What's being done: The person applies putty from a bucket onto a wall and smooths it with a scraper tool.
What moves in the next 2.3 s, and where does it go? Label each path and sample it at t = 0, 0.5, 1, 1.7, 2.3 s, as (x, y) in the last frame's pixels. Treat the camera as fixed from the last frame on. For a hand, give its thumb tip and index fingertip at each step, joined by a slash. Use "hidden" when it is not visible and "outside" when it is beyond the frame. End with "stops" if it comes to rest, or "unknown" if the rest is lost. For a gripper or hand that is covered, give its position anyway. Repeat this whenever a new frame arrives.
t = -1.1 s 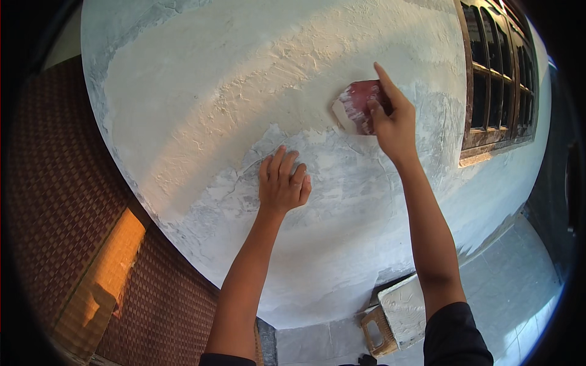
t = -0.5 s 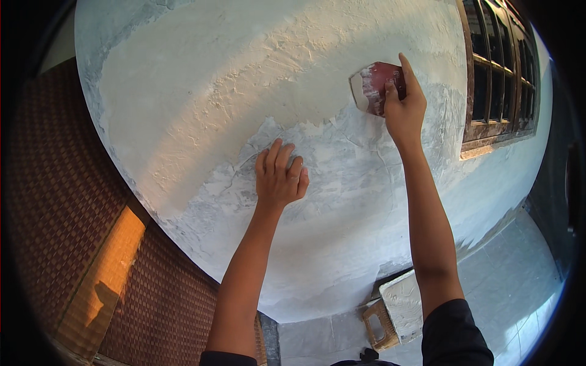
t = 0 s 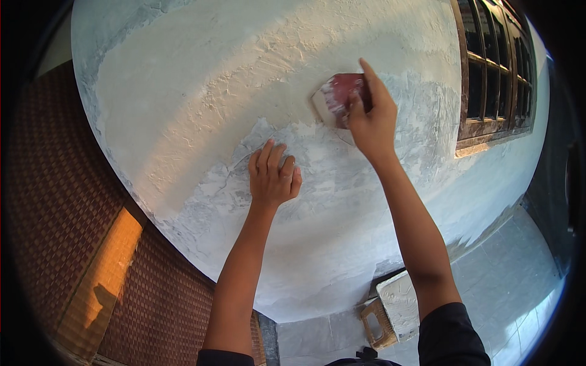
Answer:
red plastic putty scraper: (340, 100) (323, 99) (362, 86) (372, 90) (346, 92)
right hand: (356, 98)/(361, 63) (347, 96)/(350, 63) (374, 84)/(377, 56) (383, 90)/(390, 62) (369, 92)/(371, 61)

